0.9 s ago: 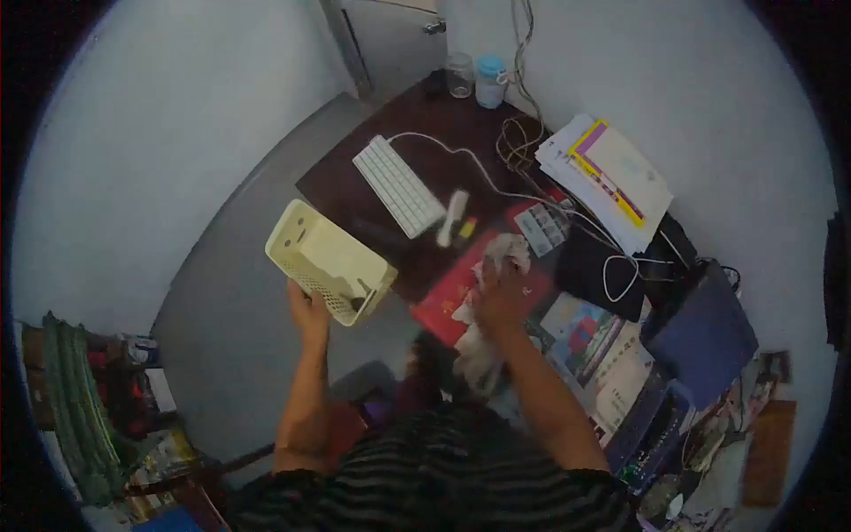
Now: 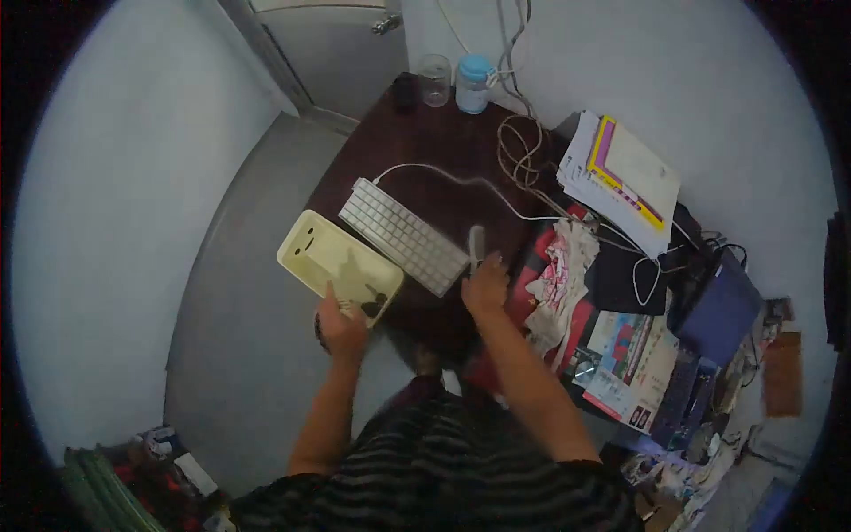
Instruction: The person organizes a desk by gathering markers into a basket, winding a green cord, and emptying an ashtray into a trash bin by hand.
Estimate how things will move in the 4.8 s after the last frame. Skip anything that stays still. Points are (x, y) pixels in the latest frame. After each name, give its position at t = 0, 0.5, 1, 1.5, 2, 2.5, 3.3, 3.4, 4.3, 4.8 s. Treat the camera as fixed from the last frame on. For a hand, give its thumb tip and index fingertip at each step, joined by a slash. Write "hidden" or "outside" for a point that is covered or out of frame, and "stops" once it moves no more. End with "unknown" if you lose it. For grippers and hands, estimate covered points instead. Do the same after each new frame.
white comb: (477, 251) (478, 251) (499, 251) (621, 309) (707, 414) (709, 408) (709, 409) (666, 225) stops
small yellow and red item: hidden hidden (490, 268) (645, 378) (710, 432) (726, 431) stops
blue plastic basket: (685, 399) (685, 399) (685, 399) (685, 399) (685, 399) (685, 399) (685, 399) (686, 401) (648, 337) (523, 231)
left hand: (353, 303)/(330, 283) (431, 320)/(436, 300) (473, 276)/(482, 266) (601, 316)/(600, 309) (699, 414)/(694, 412) (690, 420)/(692, 403) (686, 416)/(692, 395) (681, 412)/(682, 391) (634, 381)/(636, 335) (498, 282)/(492, 223)
right hand: (470, 276)/(497, 252) (483, 266)/(499, 253) (479, 277)/(479, 265) (613, 339)/(629, 320) (696, 428)/(704, 419) (700, 420)/(709, 413) (705, 422)/(717, 417) (705, 424)/(713, 420) (670, 380)/(677, 364) (561, 292)/(576, 258)

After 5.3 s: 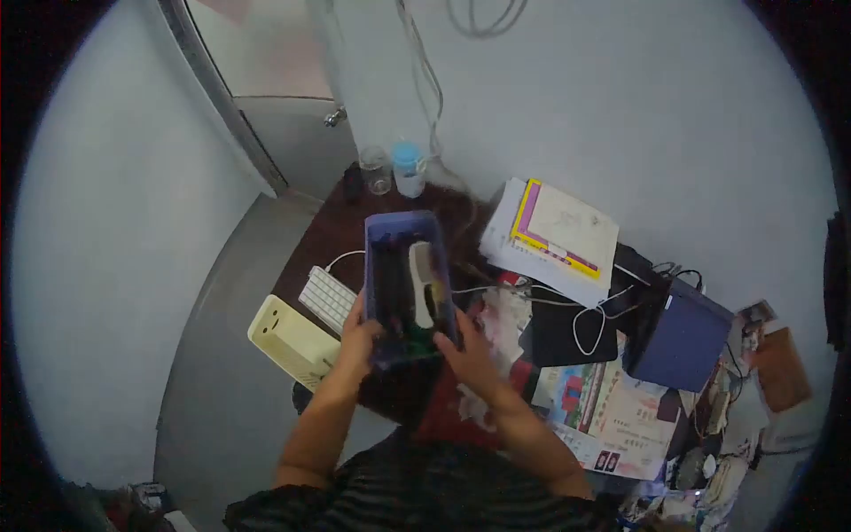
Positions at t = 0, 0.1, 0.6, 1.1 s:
blue plastic basket: (408, 287) (404, 277) (367, 216) (365, 223)
left hand: (382, 330)/(377, 284) (380, 319)/(377, 279) (372, 223)/(359, 223) (376, 235)/(356, 241)
right hand: (440, 336)/(454, 306) (442, 324)/(452, 297) (455, 268)/(463, 254) (440, 256)/(443, 247)

